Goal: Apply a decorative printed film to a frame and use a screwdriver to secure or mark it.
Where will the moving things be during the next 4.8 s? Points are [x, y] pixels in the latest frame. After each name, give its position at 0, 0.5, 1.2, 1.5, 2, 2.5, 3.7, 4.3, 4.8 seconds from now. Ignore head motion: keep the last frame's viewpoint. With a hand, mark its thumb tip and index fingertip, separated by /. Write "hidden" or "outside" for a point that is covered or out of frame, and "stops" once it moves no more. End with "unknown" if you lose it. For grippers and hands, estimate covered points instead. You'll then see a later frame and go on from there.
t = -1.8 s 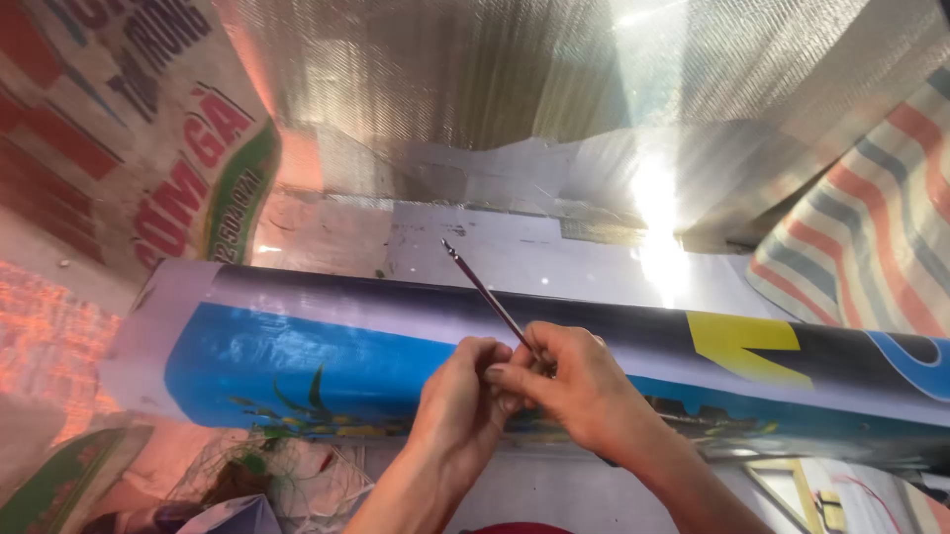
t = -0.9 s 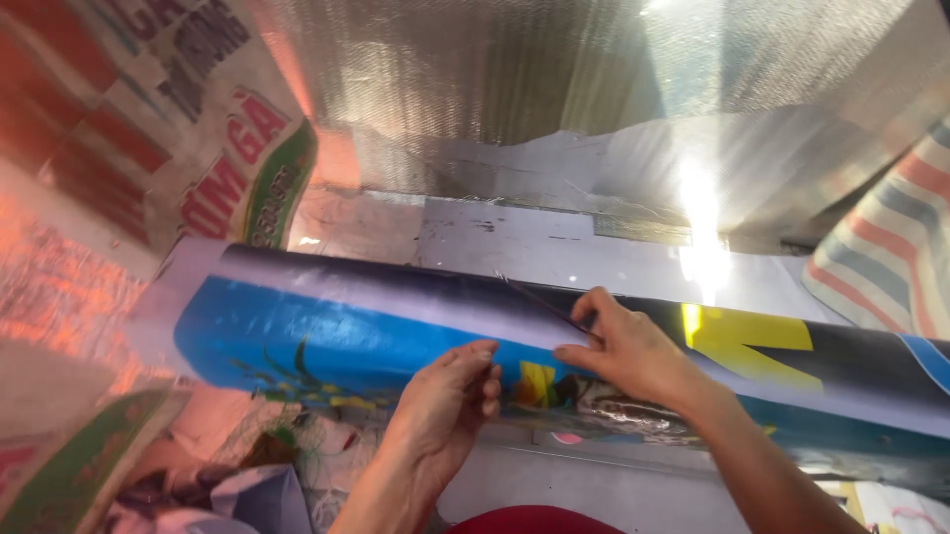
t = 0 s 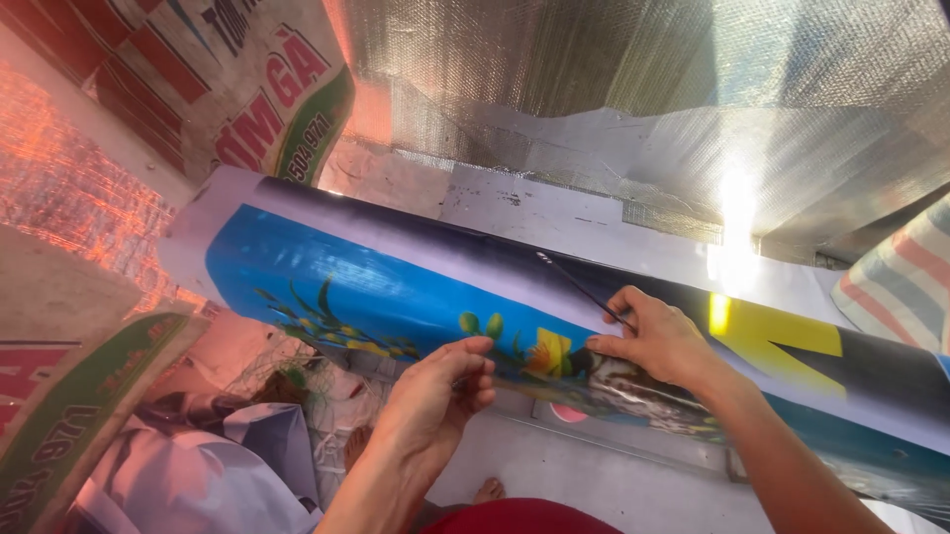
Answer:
blue floral printed film: [668, 356] [592, 327] [534, 333] [541, 334] [540, 334] [560, 340] [546, 317] [574, 341] [625, 363]
screwdriver with blue and orange handle: [626, 325] [644, 335] [617, 322] [621, 322] [619, 322] [617, 322] [609, 290] [616, 292] [638, 311]
left hand: [473, 358]/[488, 342] [158, 220]/[158, 214] [220, 167]/[210, 168] [220, 163]/[212, 168] [220, 168]/[220, 174] [253, 168]/[238, 174] [244, 310]/[265, 312] [245, 297]/[259, 293] [300, 248]/[283, 232]
right hand: [593, 347]/[613, 322] [610, 340]/[641, 299] [585, 335]/[614, 300] [589, 327]/[624, 297] [588, 325]/[620, 294] [588, 318]/[618, 287] [582, 294]/[612, 261] [584, 294]/[610, 270] [607, 310]/[638, 285]

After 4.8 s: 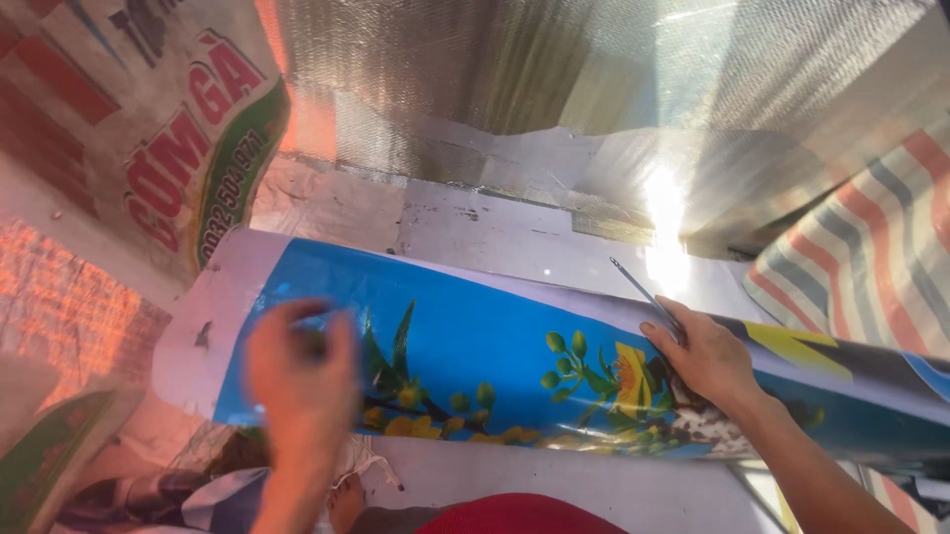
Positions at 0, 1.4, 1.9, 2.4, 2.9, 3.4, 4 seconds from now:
blue floral printed film: [675, 378] [569, 392] [486, 394] [617, 391] [649, 399] [654, 412] [630, 407]
screwdriver with blue and orange handle: [672, 325] outside outside outside outside outside outside
left hand: [344, 323]/[320, 307] [422, 307]/[393, 305] [364, 316]/[360, 307] [428, 337]/[418, 355] [443, 300]/[426, 328] [419, 348]/[400, 380] [416, 353]/[404, 382]
right hand: [646, 329]/[663, 299] outside unknown

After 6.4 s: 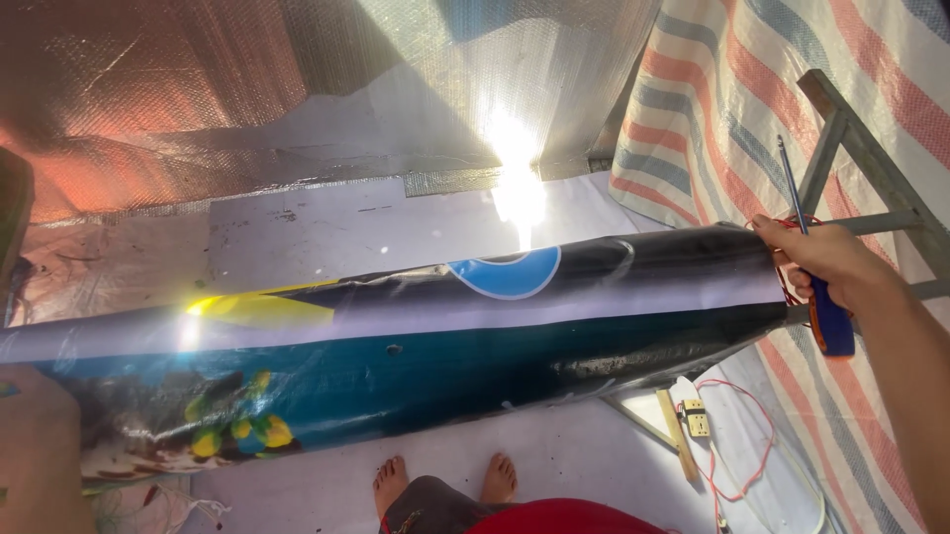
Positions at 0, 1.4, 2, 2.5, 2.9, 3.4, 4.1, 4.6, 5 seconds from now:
blue floral printed film: [178, 386] [152, 378] [170, 371] [184, 374] [212, 370] [275, 359] [190, 362] [188, 373] [65, 396]
screwdriver with blue and orange handle: [813, 267] [817, 218] [692, 235] [521, 310] [473, 286] [437, 293] [384, 263] [95, 330] [114, 313]
left hand: outside/[15, 411] [22, 348]/outside [54, 321]/outside [58, 324]/[1, 362] [94, 333]/[19, 352] outside outside outside outside
right hand: [757, 223]/[777, 258] [758, 199]/[774, 211] [640, 223]/[645, 200] [471, 327]/[483, 256] [431, 293]/[453, 243] [397, 310]/[425, 246] [344, 287]/[374, 223] [30, 371]/[94, 292] [63, 357]/[115, 295]

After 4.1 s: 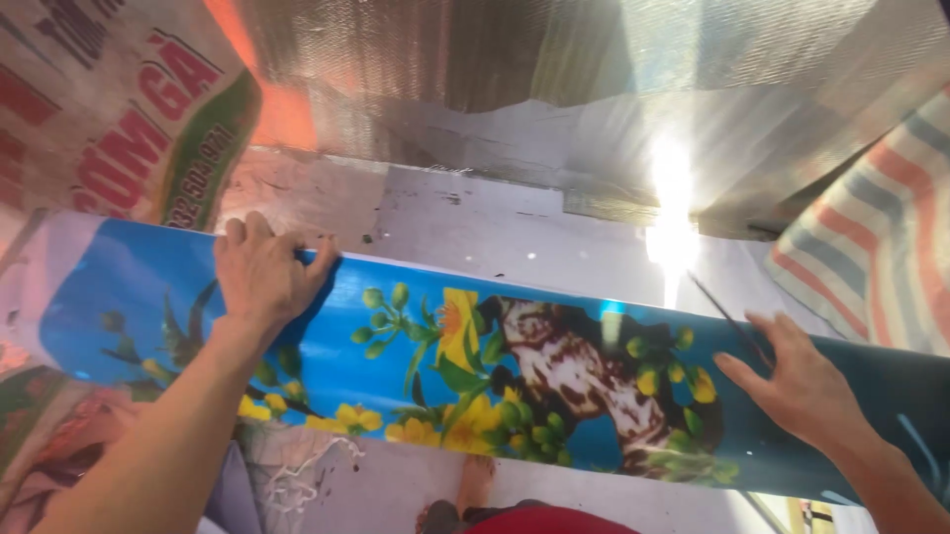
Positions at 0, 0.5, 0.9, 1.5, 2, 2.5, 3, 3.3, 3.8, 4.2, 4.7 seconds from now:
blue floral printed film: [564, 378] [580, 395] [551, 401] [509, 403] [501, 399] [504, 399] [515, 388] [550, 387] [535, 387] [540, 394] [542, 391]
screwdriver with blue and orange handle: [767, 360] [506, 322] [520, 311] [512, 303] [506, 300] [509, 296] [508, 291] [517, 296] [595, 311] [619, 339] [617, 340]
left hand: [333, 239]/[305, 240] [328, 231]/[306, 236] [58, 339]/[51, 351] [73, 369]/[68, 392] [66, 347]/[82, 355] [61, 327]/[70, 347] [84, 296]/[82, 323] outside [178, 240]/[153, 215] [186, 236]/[169, 216] [195, 222]/[172, 222]
right hand: [714, 364]/[745, 311] [461, 343]/[493, 280] [475, 335]/[496, 285] [476, 323]/[499, 289] [479, 309]/[496, 290] [476, 299]/[503, 294] [466, 291]/[505, 301] [468, 298]/[520, 315] [557, 304]/[590, 295] [594, 332]/[629, 321] [592, 335]/[627, 322]

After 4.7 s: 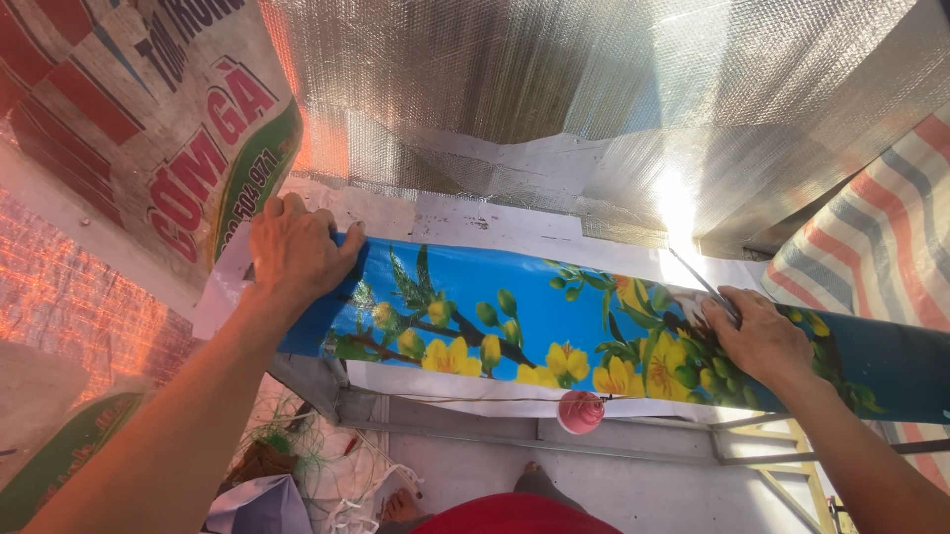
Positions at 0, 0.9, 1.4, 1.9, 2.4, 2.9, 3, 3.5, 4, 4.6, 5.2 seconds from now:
blue floral printed film: [698, 346] [693, 338] [706, 335] [723, 337] [717, 341] [719, 347] [723, 346] [708, 347] [719, 350] [721, 350] [715, 343]
screwdriver with blue and orange handle: [726, 306] [722, 309] [688, 314] [686, 312] [686, 304] [687, 305] [688, 305] [682, 301] [686, 306] [687, 304] [685, 299]
left hand: [357, 225]/[324, 228] [396, 237]/[365, 236] [394, 225]/[366, 233] [277, 242]/[255, 227] [260, 226]/[235, 226] [263, 224]/[241, 223] [232, 224]/[211, 231] [271, 323]/[283, 350] [283, 247]/[286, 271] [273, 304]/[274, 330] [404, 335]/[414, 366]
right hand: [709, 302]/[726, 291] [709, 304]/[727, 288] [665, 305]/[680, 279] [666, 301]/[684, 280] stops

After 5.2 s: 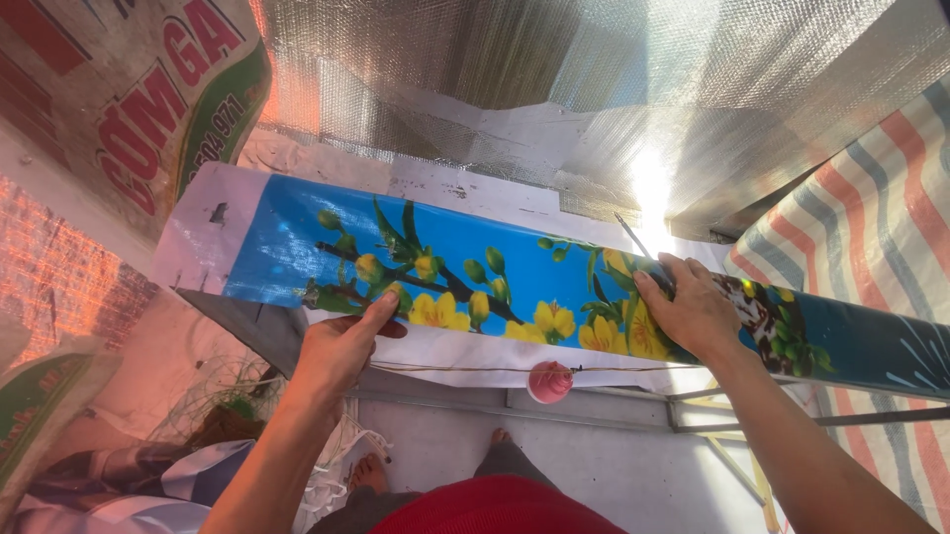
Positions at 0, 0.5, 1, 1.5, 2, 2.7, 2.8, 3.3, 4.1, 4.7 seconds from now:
screwdriver with blue and orange handle: [662, 276] [663, 278] [663, 277] [661, 277] [660, 274] [463, 281] [447, 292] [449, 289] [503, 263] [490, 261]
left hand: [389, 298]/[397, 331] [392, 295]/[385, 336] [389, 298]/[376, 339] [394, 309]/[409, 333] [392, 303]/[399, 337] [399, 307]/[380, 335] [398, 309]/[380, 336] [377, 335]/[372, 324] [393, 284]/[392, 286] [366, 312]/[376, 307]
right hand: [640, 273]/[662, 259] [639, 273]/[663, 260] [638, 274]/[661, 260] [637, 272]/[661, 260] [639, 271]/[661, 258] [444, 295]/[443, 229] [429, 304]/[425, 239] [429, 298]/[422, 239] [485, 267]/[450, 250] [477, 269]/[441, 244]

